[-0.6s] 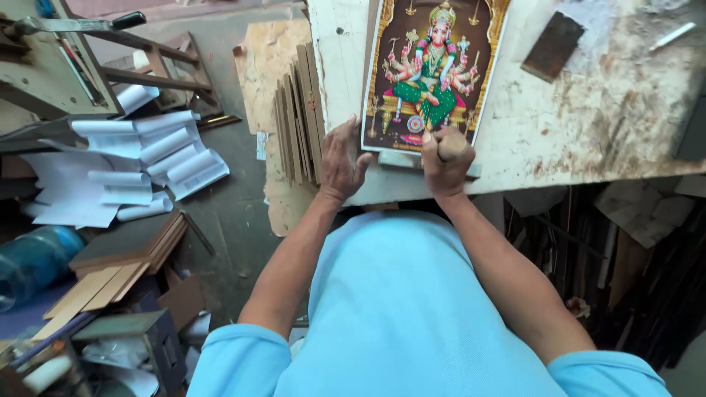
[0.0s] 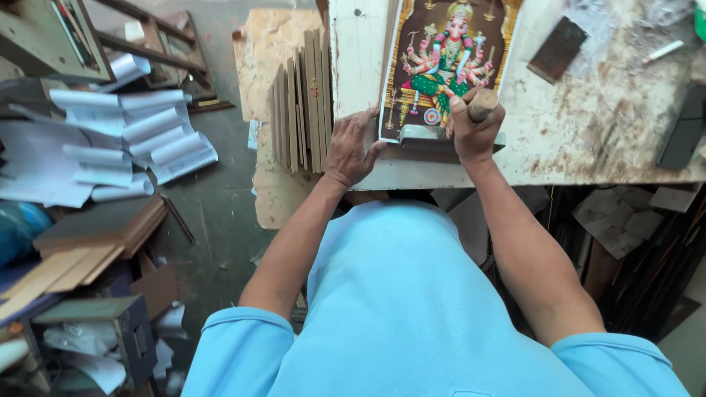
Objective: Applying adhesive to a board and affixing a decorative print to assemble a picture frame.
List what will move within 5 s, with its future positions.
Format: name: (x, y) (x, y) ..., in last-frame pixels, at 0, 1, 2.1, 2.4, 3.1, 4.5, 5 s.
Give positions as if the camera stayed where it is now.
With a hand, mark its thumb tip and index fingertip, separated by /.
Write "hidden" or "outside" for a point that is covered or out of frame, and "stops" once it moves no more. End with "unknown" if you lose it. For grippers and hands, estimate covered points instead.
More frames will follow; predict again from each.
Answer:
hand roller with wooden handle: (455, 132) (427, 195) outside outside (459, 58) (455, 201) (419, 161)
left hand: (385, 140)/(373, 103) (367, 149)/(355, 116) (399, 136)/(374, 91) (392, 137)/(373, 93) (379, 120)/(359, 85) (378, 150)/(368, 117) (366, 159)/(355, 124)
right hand: (456, 99)/(464, 108) (431, 167)/(436, 174) outside outside (475, 35)/(470, 46) (434, 179)/(442, 181) (371, 182)/(375, 166)

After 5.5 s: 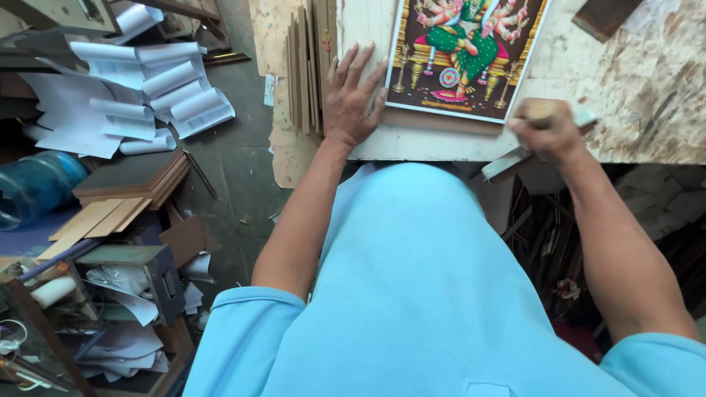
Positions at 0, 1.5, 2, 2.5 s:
hand roller with wooden handle: (537, 139) (441, 109) (542, 116) (577, 133)
left hand: (383, 94)/(387, 63) (369, 86)/(384, 61) (401, 98)/(378, 65) (416, 119)/(380, 91)
right hand: (511, 127)/(517, 131) (465, 88)/(472, 89) (601, 87)/(589, 102) (667, 120)/(687, 129)

